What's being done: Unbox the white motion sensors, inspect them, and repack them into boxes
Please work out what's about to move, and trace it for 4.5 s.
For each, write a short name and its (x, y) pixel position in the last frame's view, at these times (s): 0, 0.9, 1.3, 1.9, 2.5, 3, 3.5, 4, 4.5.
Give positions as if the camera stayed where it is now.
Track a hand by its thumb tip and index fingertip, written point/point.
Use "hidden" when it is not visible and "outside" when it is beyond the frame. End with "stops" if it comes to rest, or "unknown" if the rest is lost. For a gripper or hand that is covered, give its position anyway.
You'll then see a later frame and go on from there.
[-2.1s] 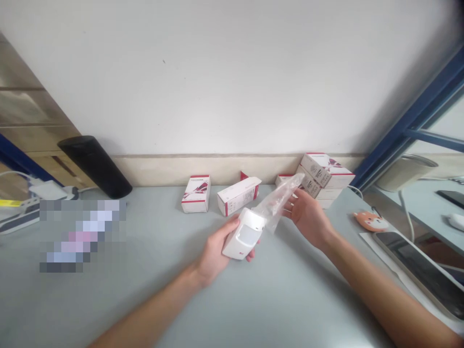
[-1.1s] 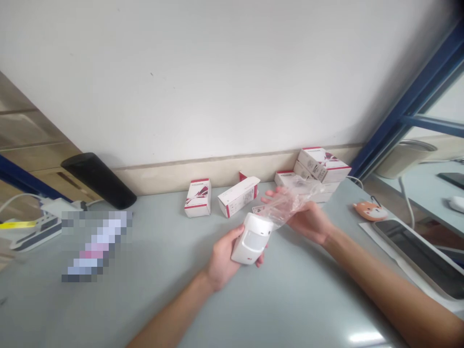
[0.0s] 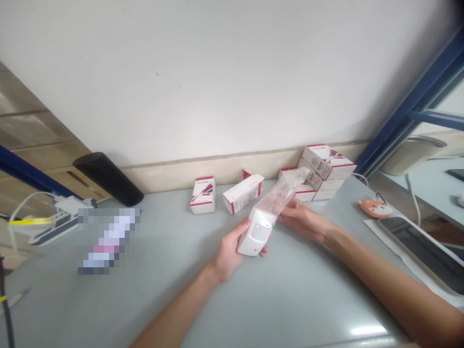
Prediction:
white motion sensor: (255, 233) (262, 233) (255, 231) (256, 230) (258, 225) (261, 217) stops
clear plastic bag: (280, 196) (277, 193) (275, 193) (277, 193) (275, 195) (270, 196) (265, 198) (262, 207) (258, 209)
left hand: (250, 219)/(266, 225) (259, 220)/(269, 228) (243, 212)/(267, 221) (247, 213)/(266, 219) (254, 217)/(257, 213) (258, 224)/(249, 204) (258, 224)/(253, 213) (260, 229)/(247, 204) (261, 228)/(253, 207)
right hand: (277, 209)/(267, 199) (274, 219)/(258, 200) (272, 224)/(256, 206) (272, 222)/(257, 207) (266, 229)/(253, 213) (268, 224)/(260, 210) (270, 228)/(257, 207) (268, 228)/(256, 212) (266, 232)/(256, 221)

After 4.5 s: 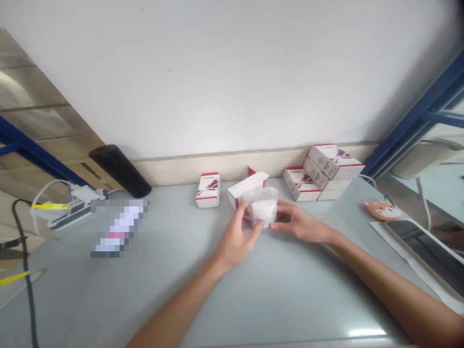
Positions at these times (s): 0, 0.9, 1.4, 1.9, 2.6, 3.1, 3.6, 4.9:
white motion sensor: (264, 211) (264, 210) (260, 213) (251, 206) (249, 206) (262, 209) (261, 217) (249, 216)
clear plastic bag: (262, 205) (264, 209) (261, 211) (250, 204) (249, 206) (262, 209) (262, 216) (250, 216)
left hand: (264, 222)/(256, 202) (265, 228)/(259, 213) (268, 228)/(259, 214) (261, 217)/(253, 204) (254, 210)/(245, 192) (254, 217)/(247, 199) (261, 222)/(253, 202) (236, 195)/(247, 210)
right hand: (269, 227)/(259, 216) (267, 231)/(261, 219) (264, 230)/(260, 223) (267, 222)/(272, 226) (272, 210)/(274, 205) (284, 200)/(288, 200) (279, 200)/(286, 210) (270, 227)/(260, 219)

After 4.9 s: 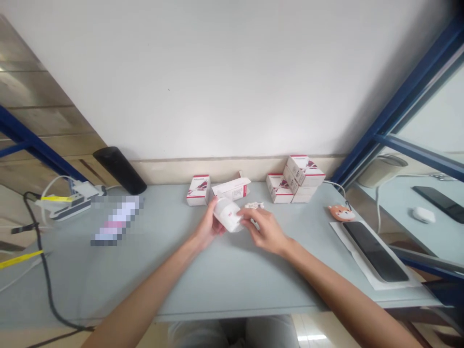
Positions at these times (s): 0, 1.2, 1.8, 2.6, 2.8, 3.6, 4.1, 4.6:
white motion sensor: (228, 215) (262, 185) (244, 192) hidden hidden hidden hidden hidden
clear plastic bag: (229, 215) (263, 183) (244, 191) hidden hidden hidden hidden hidden
white and red cardboard box: (231, 189) (242, 202) (237, 216) (229, 210) stops
small white mounting bracket: (252, 206) (252, 206) (252, 206) (249, 209) (254, 200) (228, 201) hidden hidden
left hand: (219, 197)/(229, 210) (240, 209)/(235, 192) (239, 219)/(227, 193) (234, 210)/(232, 204) (238, 211)/(230, 196) (240, 217)/(228, 212) (237, 215)/(222, 204) (236, 212)/(236, 201)
right hand: (244, 224)/(237, 217) (259, 201)/(262, 180) (252, 216)/(243, 204) (253, 211)/(249, 204) (259, 202)/(256, 199) (234, 204)/(225, 201) (229, 218)/(221, 209) (259, 203)/(255, 196)

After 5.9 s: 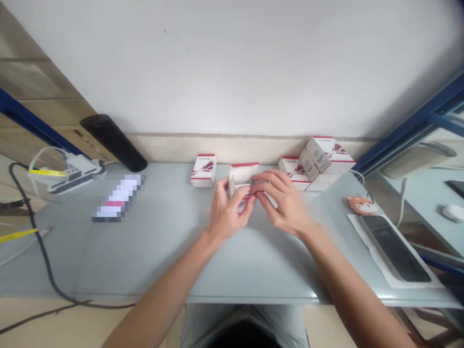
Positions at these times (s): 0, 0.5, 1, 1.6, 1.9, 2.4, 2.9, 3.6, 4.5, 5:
white and red cardboard box: (243, 187) (245, 193) (247, 198) (244, 193) (235, 188) (233, 194) (221, 172) stops
white and red cardboard box: (294, 172) (294, 172) (294, 172) (294, 172) (294, 172) (294, 172) (294, 172) (294, 172) (262, 180) (254, 191)
left hand: (251, 198)/(250, 187) (248, 196)/(242, 188) (251, 198)/(241, 187) (243, 193)/(237, 187) (225, 178)/(220, 175) (202, 173)/(198, 164) (203, 188)/(204, 168) (209, 187)/(218, 169) (243, 195)/(239, 175) (250, 201)/(243, 178)
right hand: (261, 195)/(253, 193) (257, 192)/(255, 187) (260, 191)/(257, 184) (252, 199)/(247, 186) (244, 206)/(244, 177) (235, 218)/(230, 196) (213, 190)/(214, 174) (234, 182)/(230, 170) (260, 184)/(262, 171) (259, 193)/(256, 185)

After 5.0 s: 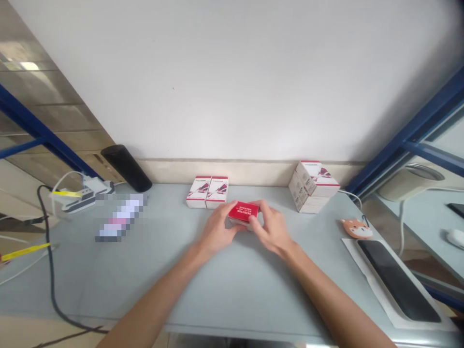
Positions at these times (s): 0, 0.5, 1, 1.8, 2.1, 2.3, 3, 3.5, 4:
white and red cardboard box: (244, 214) (255, 222) (244, 216) (245, 214) (245, 215) (241, 214) (243, 209) (244, 210) (251, 212)
small white mounting bracket: hidden hidden hidden (248, 213) (248, 216) (245, 215) (268, 201) hidden hidden
left hand: (243, 223)/(236, 201) (243, 231)/(253, 227) (246, 227)/(248, 222) (246, 225)/(249, 218) (249, 225)/(241, 228) (244, 222)/(237, 233) (240, 220)/(238, 227) (238, 222)/(249, 222) (245, 226)/(254, 228)
right hand: (248, 216)/(247, 208) (269, 195)/(268, 217) (252, 219)/(248, 202) (264, 212)/(251, 203) (268, 208)/(253, 208) (258, 215)/(247, 209) (268, 202)/(269, 199) (264, 206)/(260, 192) (259, 216)/(254, 201)

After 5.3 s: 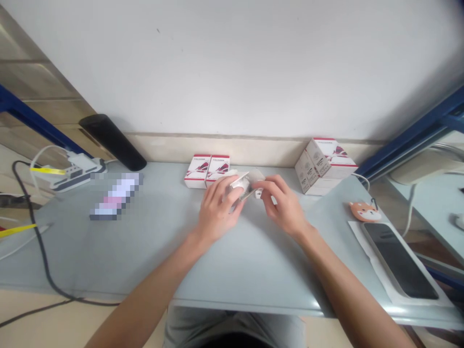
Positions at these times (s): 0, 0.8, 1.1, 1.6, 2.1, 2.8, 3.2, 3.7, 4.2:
white and red cardboard box: (242, 187) (238, 185) (244, 187) (248, 191) (262, 195) (248, 195) (232, 178) (253, 167) (251, 165)
white motion sensor in plastic bag: hidden hidden hidden hidden hidden hidden (296, 196) (296, 196) (282, 199)
left hand: (241, 198)/(244, 191) (241, 200)/(244, 187) (243, 202)/(255, 195) (242, 205)/(267, 202) (252, 208)/(270, 208) (246, 207)/(257, 208) (240, 193)/(219, 176) (256, 173)/(249, 153) (258, 207)/(254, 186)
right hand: (265, 193)/(254, 188) (276, 184)/(268, 178) (258, 189)/(252, 182) (262, 187)/(262, 187) (286, 194)/(286, 193) unknown

